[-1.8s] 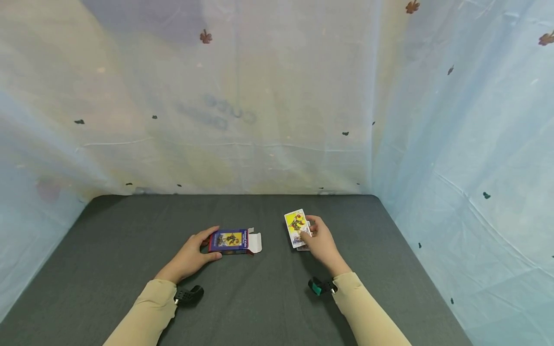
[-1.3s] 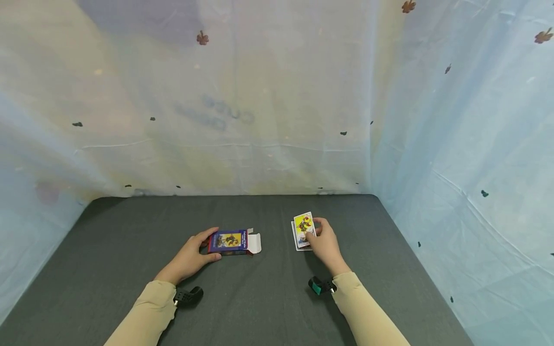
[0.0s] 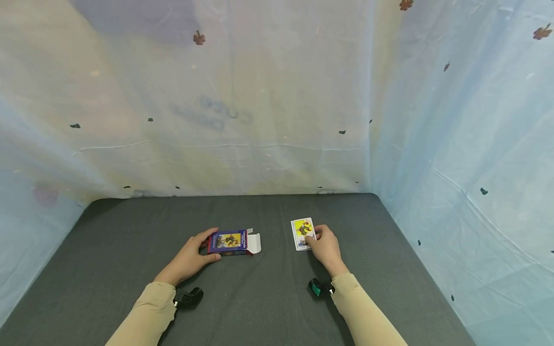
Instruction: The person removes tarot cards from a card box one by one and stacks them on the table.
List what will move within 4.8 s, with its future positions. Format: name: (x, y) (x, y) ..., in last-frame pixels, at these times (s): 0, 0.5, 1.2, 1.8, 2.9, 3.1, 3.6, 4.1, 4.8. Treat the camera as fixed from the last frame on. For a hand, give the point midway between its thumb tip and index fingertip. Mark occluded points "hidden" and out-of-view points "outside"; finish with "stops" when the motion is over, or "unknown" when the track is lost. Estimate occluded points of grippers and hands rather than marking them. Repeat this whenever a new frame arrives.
right hand: (307, 234) (307, 235) (306, 237) (305, 236) (304, 229) (291, 226) (257, 229) (247, 237) (244, 241)

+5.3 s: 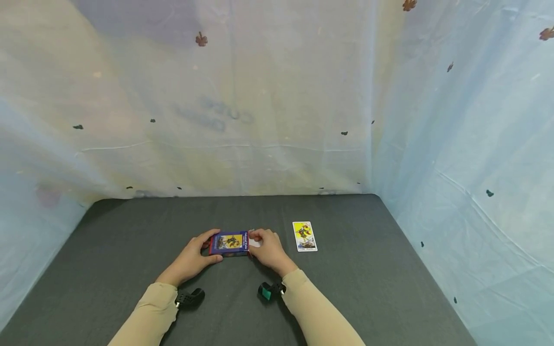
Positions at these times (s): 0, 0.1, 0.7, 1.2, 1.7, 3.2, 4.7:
right hand: (244, 243) (243, 243) (244, 242) (245, 246) (248, 244) (259, 234) (258, 235)

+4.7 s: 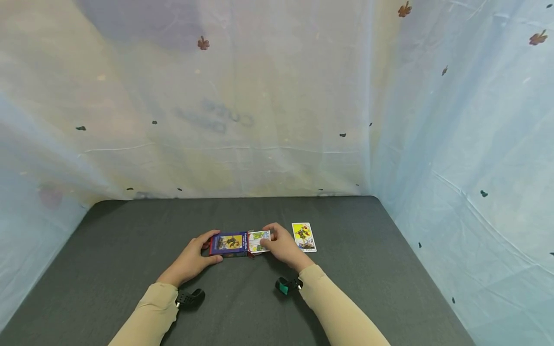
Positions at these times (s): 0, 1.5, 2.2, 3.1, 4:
tarot card with red-winged angel: (259, 241) (263, 249) (282, 232) (306, 230) (306, 232)
right hand: (258, 236) (264, 244) (286, 230) (309, 229) (310, 232)

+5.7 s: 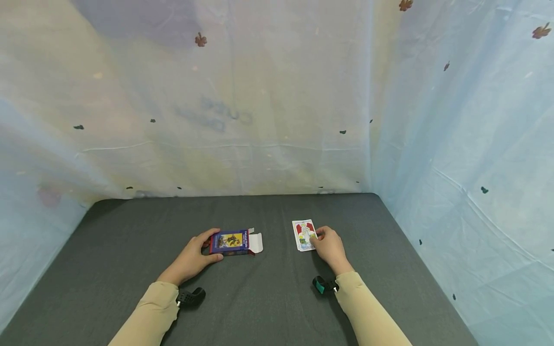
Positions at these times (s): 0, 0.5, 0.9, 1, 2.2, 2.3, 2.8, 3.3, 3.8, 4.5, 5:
right hand: (311, 237) (311, 237) (310, 238) (310, 238) (307, 243) (306, 242) (307, 240) (285, 228) (251, 236) (248, 241) (246, 241)

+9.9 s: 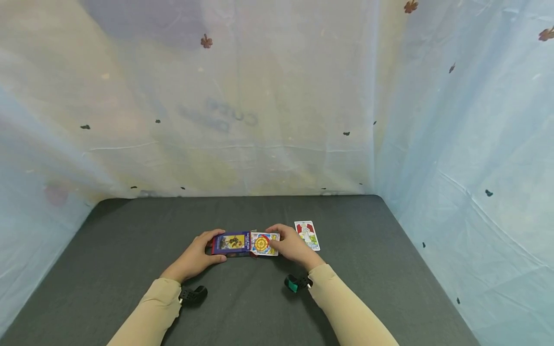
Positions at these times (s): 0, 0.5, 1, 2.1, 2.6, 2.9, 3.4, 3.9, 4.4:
Wheel of Fortune tarot card: (262, 244) (264, 248) (266, 246) (306, 228) (309, 230) (309, 232) stops
right hand: (263, 238) (266, 244) (267, 243) (311, 227) (312, 230) (311, 232) (313, 235) stops

